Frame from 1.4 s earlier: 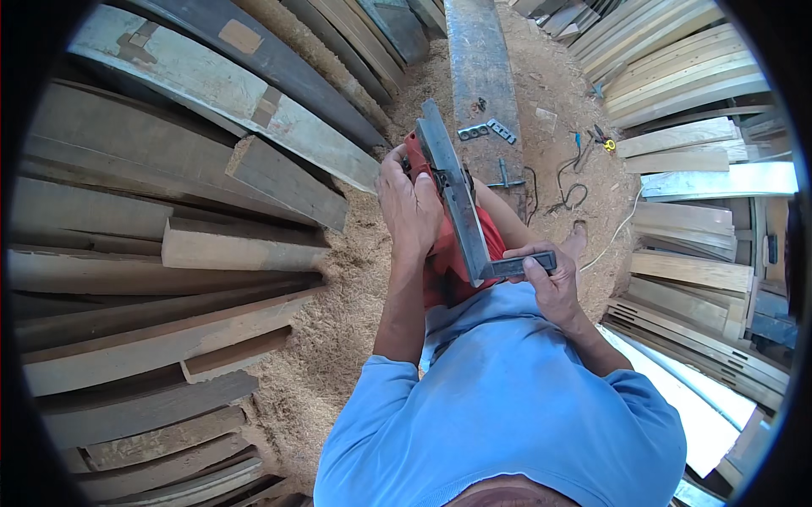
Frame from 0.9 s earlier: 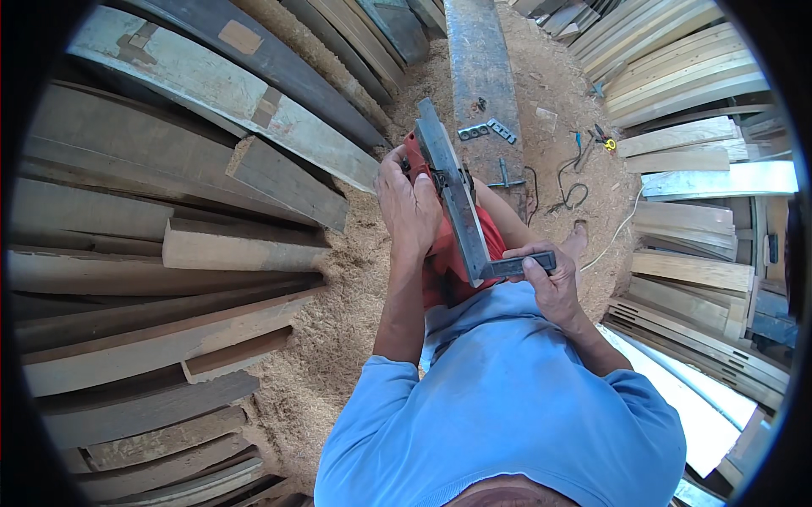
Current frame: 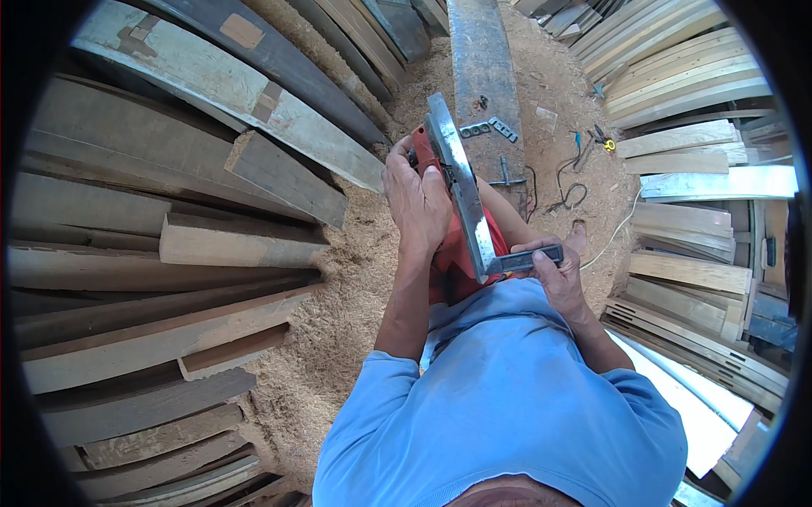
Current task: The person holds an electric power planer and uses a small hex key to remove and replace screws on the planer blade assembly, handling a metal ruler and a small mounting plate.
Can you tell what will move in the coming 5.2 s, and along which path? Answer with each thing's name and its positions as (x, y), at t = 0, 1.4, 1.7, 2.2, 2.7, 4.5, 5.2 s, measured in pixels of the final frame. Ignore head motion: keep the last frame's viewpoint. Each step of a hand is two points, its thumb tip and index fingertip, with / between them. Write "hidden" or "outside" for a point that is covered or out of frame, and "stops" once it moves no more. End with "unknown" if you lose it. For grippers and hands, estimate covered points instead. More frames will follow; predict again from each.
red electric planer: (454, 213) (437, 205) (439, 206) (447, 199) (462, 198) (449, 192) (451, 192)
metal try square with black handle: (471, 208) (463, 166) (473, 169) stops
left hand: (430, 171)/(409, 142) (379, 173)/(377, 156) (382, 174)/(387, 160) (417, 163)/(417, 148) (439, 167)/(438, 148) (399, 142)/(415, 150) (401, 141)/(418, 148)
right hand: (536, 252)/(526, 246) (515, 182)/(527, 171) (500, 202)/(500, 193) (409, 281)/(403, 245) (420, 255)/(420, 225) (422, 237)/(421, 204) (423, 239)/(422, 203)

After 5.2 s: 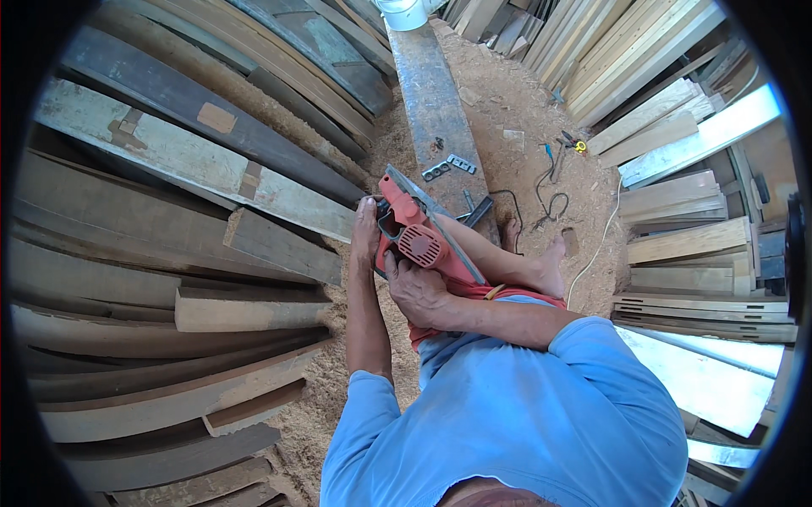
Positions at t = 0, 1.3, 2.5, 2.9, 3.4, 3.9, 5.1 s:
red electric planer: (421, 234) (420, 243) (415, 248) (414, 246) (413, 243) (417, 239) (412, 249)
right hand: (403, 282)/(395, 250) (402, 302)/(391, 265) (486, 214)/(490, 205) (491, 230)/(499, 222) (488, 233)/(492, 223) (418, 338)/(409, 312) (410, 307)/(399, 283)

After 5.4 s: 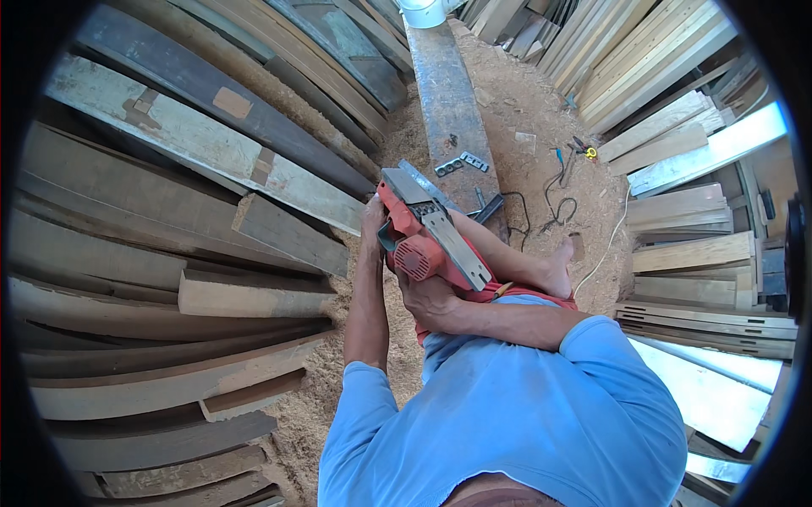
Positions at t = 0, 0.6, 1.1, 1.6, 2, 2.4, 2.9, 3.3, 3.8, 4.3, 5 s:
red electric planer: (425, 240) (454, 217) (486, 223) (481, 253) (487, 263) (450, 208) (424, 262) (420, 263) (421, 262) stops
metal try square with black handle: (447, 202) (447, 202) (447, 202) (447, 202) (447, 202) (447, 202) (447, 202) (447, 202) (441, 198) (434, 213) (441, 227)
left hand: (381, 194)/(394, 191) (403, 173)/(404, 183) (453, 189)/(444, 179) (447, 223)/(430, 219) (444, 251)/(430, 241) (400, 203)/(393, 188) (358, 224)/(371, 223) (358, 223)/(376, 222) (368, 218)/(375, 221) (373, 217)/(378, 220) (379, 207)/(382, 216)
right hand: (416, 293)/(406, 266) (428, 257)/(423, 223) (495, 253)/(485, 215) (494, 270)/(473, 236) (506, 279)/(478, 252) (442, 257)/(420, 220) (431, 349)/(414, 327) (500, 194)/(513, 192) (489, 203)/(493, 199) (514, 208)/(509, 203) (518, 224)/(512, 220)

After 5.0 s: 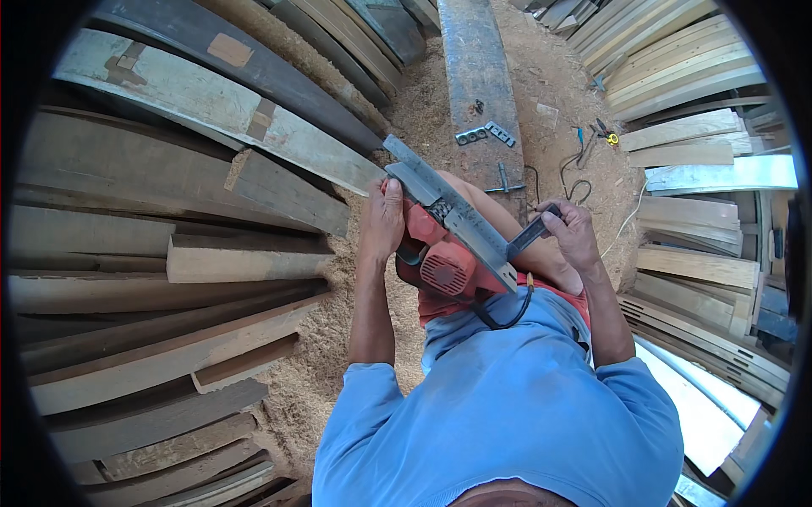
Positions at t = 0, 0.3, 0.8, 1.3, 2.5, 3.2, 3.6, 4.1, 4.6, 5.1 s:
red electric planer: (441, 242) (448, 239) (449, 238) (452, 243) (452, 243) (454, 241) (462, 240) (433, 247) (427, 251) (429, 244)
metal try square with black handle: (467, 213) (467, 209) (469, 209) (466, 207) (463, 206) (465, 209) (472, 208) (446, 211) (439, 241) (460, 219)
left hand: (394, 178)/(395, 185) (403, 173)/(400, 182) (403, 175)/(398, 180) (410, 177)/(401, 174) (411, 178)/(402, 173) (418, 176)/(404, 171) (428, 172)/(410, 168) (387, 179)/(395, 177) (367, 190)/(388, 181) (365, 191)/(383, 180)
right hand: (544, 214)/(538, 207) (546, 214)/(539, 209) (547, 215)/(540, 211) (548, 216)/(541, 211) (560, 227)/(552, 222) (558, 226)/(551, 223) (563, 230)/(556, 226) (535, 222)/(530, 215) (515, 225)/(510, 221) (532, 211)/(527, 206)

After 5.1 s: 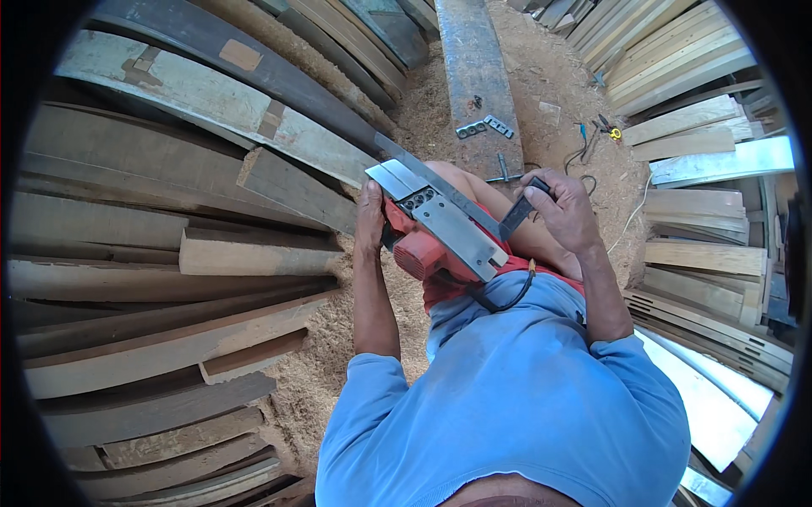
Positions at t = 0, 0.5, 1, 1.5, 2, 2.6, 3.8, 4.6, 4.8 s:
red electric planer: (431, 232) (430, 231) (431, 233) (427, 231) (429, 229) (427, 203) stops
metal try square with black handle: (454, 196) (455, 202) (478, 151) (473, 164) (469, 154) (469, 154) (472, 149) (454, 150) (447, 147)
left hand: (369, 182)/(387, 173) (372, 182)/(373, 172) (393, 207)/(371, 198) (399, 206)/(370, 196) (399, 207)/(370, 197) (394, 174)/(377, 160) (395, 185)/(391, 169) (393, 186)/(395, 177) (392, 185)/(395, 177)
right hand: (526, 191)/(522, 186) (527, 198)/(522, 192) (536, 163)/(532, 160) (528, 187)/(535, 181) (477, 198)/(477, 197) (453, 207)/(455, 194) (531, 174)/(533, 173) (531, 202)/(527, 201) (525, 203)/(522, 202)

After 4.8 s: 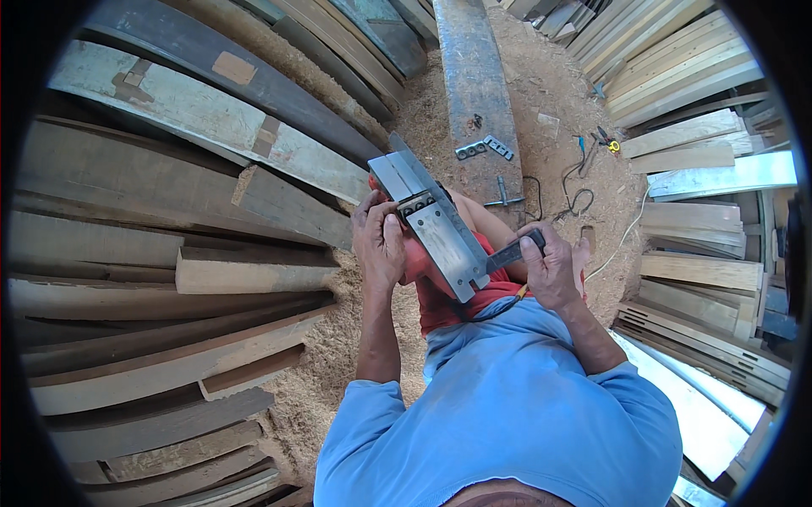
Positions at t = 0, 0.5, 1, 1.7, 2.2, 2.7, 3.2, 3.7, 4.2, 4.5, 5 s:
metal try square with black handle: (453, 218) (454, 218) (476, 182) (470, 189) (431, 169) stops
T-handle socket wrench: (504, 195) (504, 195) (504, 195) (504, 195) (502, 173) (445, 191) (435, 197) (430, 198) (430, 200) (424, 203) (419, 205)
left hand: (391, 215)/(393, 205) (396, 211)/(399, 207) (398, 213)/(385, 197) (393, 201)/(373, 183) (402, 205)/(374, 180) (403, 200)/(379, 175) (402, 202)/(379, 176) (404, 203)/(380, 177) (408, 210)/(383, 175) stops
right hand: (525, 237)/(522, 235) (525, 239)/(522, 237) (537, 206)/(533, 203) (519, 201)/(526, 190) (497, 188)/(498, 182) (464, 183)/(464, 178) (455, 187)/(457, 186) (452, 194)/(445, 188) (450, 188)/(446, 192) (449, 196)/(441, 189) (438, 200)/(432, 193)

